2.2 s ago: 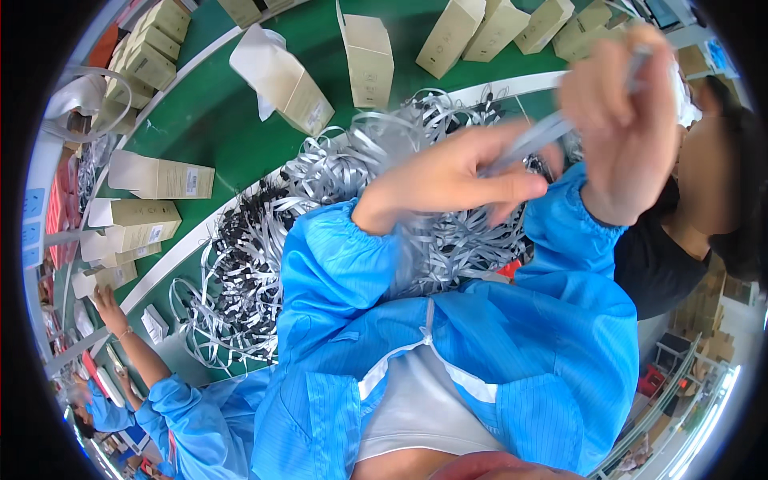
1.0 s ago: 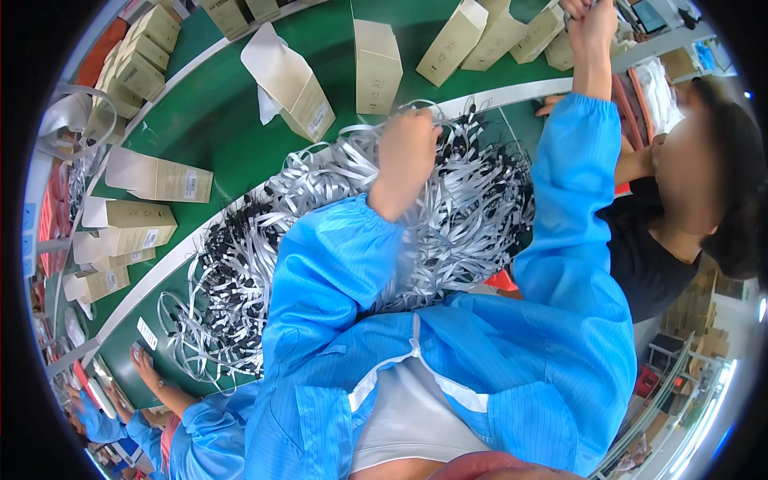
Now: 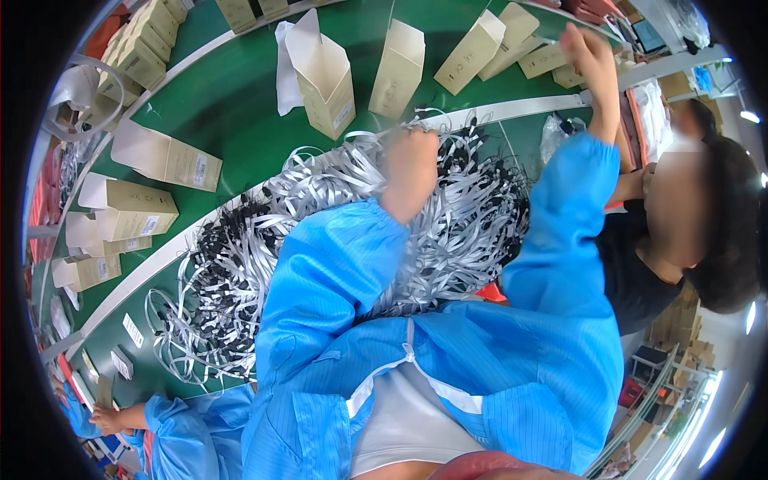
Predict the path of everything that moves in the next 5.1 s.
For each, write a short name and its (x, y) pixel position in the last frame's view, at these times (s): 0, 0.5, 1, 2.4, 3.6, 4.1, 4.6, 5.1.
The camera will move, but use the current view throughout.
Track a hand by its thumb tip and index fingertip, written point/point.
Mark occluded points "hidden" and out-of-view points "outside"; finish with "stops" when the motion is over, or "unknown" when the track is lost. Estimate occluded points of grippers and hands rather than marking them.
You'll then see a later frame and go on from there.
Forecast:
silver lanyard with black clip: hidden hidden (533, 110) (371, 109) (499, 121) (543, 29) hidden hidden
silver lanyard with black clip: hidden hidden hidden hidden hidden hidden (503, 139) (484, 153)
left hand: (425, 152)/(426, 146) (458, 130)/(448, 127) (521, 115)/(504, 108) (265, 83)/(215, 28) (444, 116)/(428, 122) (433, 146)/(425, 141) (472, 141)/(469, 131) (280, 135)/(274, 171)
right hand: (555, 28)/(552, 33) (474, 101)/(472, 103) (572, 164)/(561, 95) (496, 156)/(477, 156) (528, 108)/(524, 98) (553, 25)/(552, 19) (479, 196)/(447, 79) (506, 128)/(509, 130)

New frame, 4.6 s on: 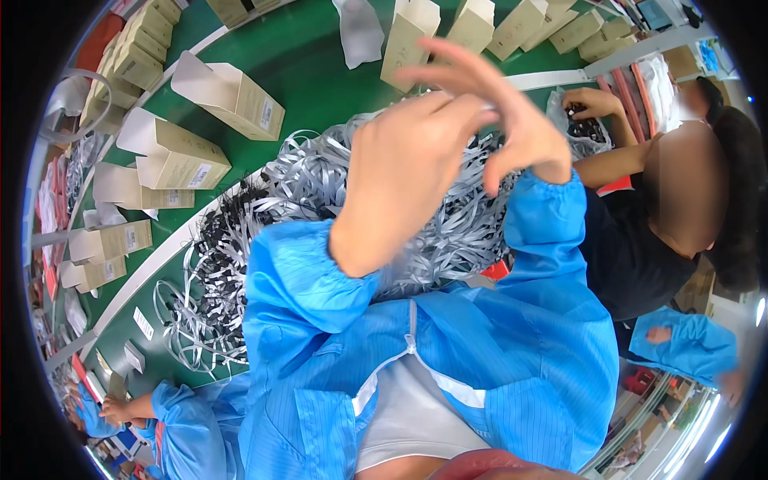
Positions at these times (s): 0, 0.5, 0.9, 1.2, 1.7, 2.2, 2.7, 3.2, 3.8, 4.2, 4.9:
silver lanyard with black clip: (490, 110) (467, 125) (549, 120) (466, 93) (525, 72) hidden hidden hidden hidden hidden hidden
silver lanyard with black clip: hidden hidden hidden hidden hidden hidden hidden hidden (479, 94) (402, 61) (429, 58)
left hand: (456, 115)/(454, 105) (265, 127)/(265, 161) (496, 153)/(503, 144) (466, 46)/(490, 60) (468, 107)/(458, 105) (402, 106)/(393, 107) (383, 105)/(386, 107) (404, 89)/(405, 87) (446, 136)/(456, 136) (285, 93)/(283, 87) (408, 62)/(429, 75)
right hand: (465, 170)/(423, 54) (486, 96)/(492, 100) (638, 39)/(624, 41) (452, 133)/(465, 78) (546, 34)/(532, 35) outside outside (551, 25)/(528, 12) (494, 125)/(471, 113) (449, 113)/(442, 117) (489, 83)/(478, 64)

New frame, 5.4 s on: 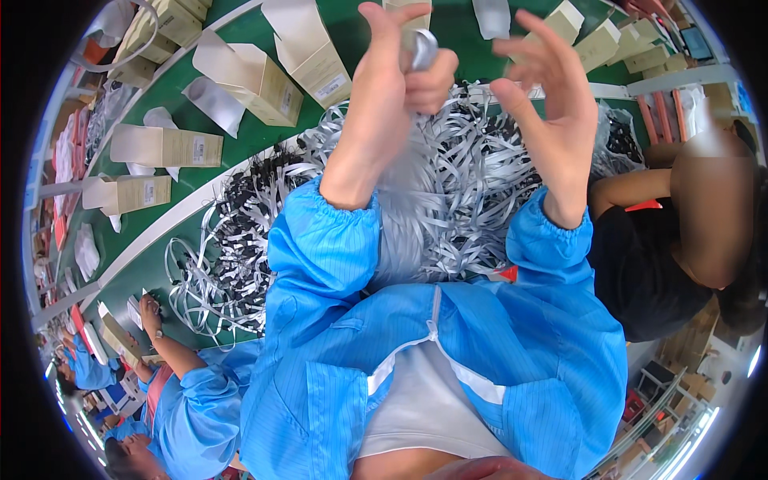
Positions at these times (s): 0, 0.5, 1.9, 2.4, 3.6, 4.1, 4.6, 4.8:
silver lanyard with black clip: (419, 50) (550, 48) hidden hidden hidden hidden hidden hidden
silver lanyard with black clip: hidden hidden (538, 54) (286, 81) (365, 39) (408, 81) hidden hidden
left hand: (337, 15)/(442, 14) (463, 64)/(457, 63) (432, 155)/(440, 158) (192, 68)/(157, 57) (304, 12)/outside (372, 20)/(404, 37) (401, 122)/(410, 110) (403, 127)/(410, 118)
right hand: (480, 83)/(484, 56) (584, 42)/(581, 25) (622, 51)/(579, 55) (405, 145)/(387, 140) (430, 68)/(429, 62) (425, 54)/(417, 39) outside (519, 4)/outside

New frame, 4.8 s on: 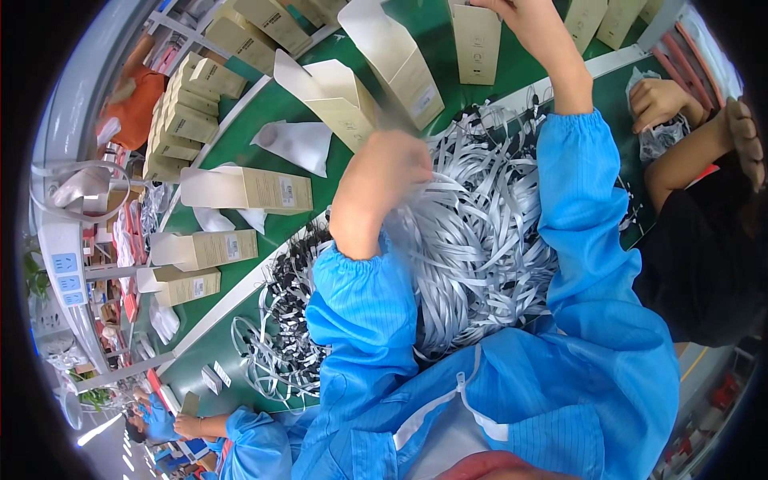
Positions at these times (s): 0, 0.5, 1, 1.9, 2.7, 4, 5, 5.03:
silver lanyard with black clip: hidden (385, 125) (204, 152) (423, 83) (367, 102) (349, 93) outside outside
left hand: (417, 176)/(421, 164) (359, 87)/(356, 81) (127, 241)/(126, 210) (391, 129)/(353, 60) (320, 73)/(376, 72) (255, 148)/(367, 84) (439, 141)/(421, 158) (440, 141)/(420, 158)
right hand: outside (413, 133)/(409, 112) (408, 91)/(408, 110) (518, 22)/(501, 33) (414, 118)/(418, 101) (389, 146)/(353, 117) outside outside

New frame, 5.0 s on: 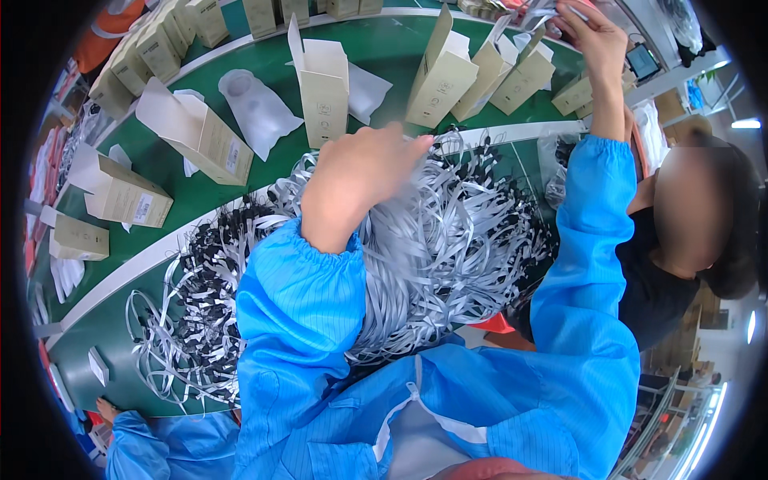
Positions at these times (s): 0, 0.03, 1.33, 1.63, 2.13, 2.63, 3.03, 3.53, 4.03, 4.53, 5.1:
silver lanyard with black clip: hidden hidden (444, 104) (528, 115) (364, 90) (455, 103) (491, 95) (415, 93) (433, 103) (574, 45) hidden
left hand: (426, 140)/(392, 151) (426, 140)/(392, 151) (450, 143)/(424, 90) (423, 190)/(425, 190) (340, 9)/outside (459, 105)/outside (506, 142)/(489, 142) (399, 44)/(434, 73) (354, 36)/(419, 47) (422, 146)/(399, 149) (405, 160)/(402, 159)
right hand: (566, 14)/(561, 5) (561, 17)/(557, 6) (459, 97)/(447, 89) (608, 95)/(595, 63) (428, 206)/(361, 142) (504, 110)/(485, 120) (561, 66)/(539, 69) (479, 137)/(464, 121) (424, 68)/(430, 66) (588, 47)/(596, 43) (541, 52)/(538, 52)

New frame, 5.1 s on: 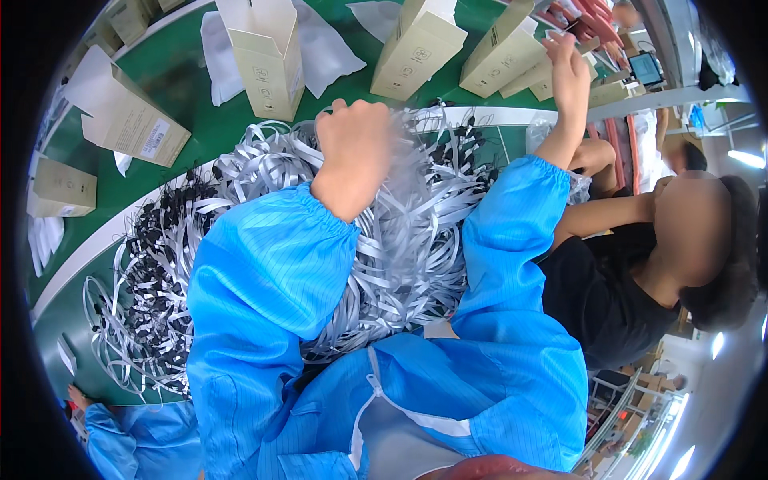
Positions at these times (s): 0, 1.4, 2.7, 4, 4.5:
silver lanyard with black clip: hidden (492, 151) (512, 56) (396, 68) (467, 75)
left hand: (374, 134)/(371, 132) (408, 220)/(396, 212) unknown
right hand: (557, 35)/(552, 34) (563, 108)/(551, 104) (551, 121)/(531, 99) (391, 58)/outside (523, 27)/(515, 8)

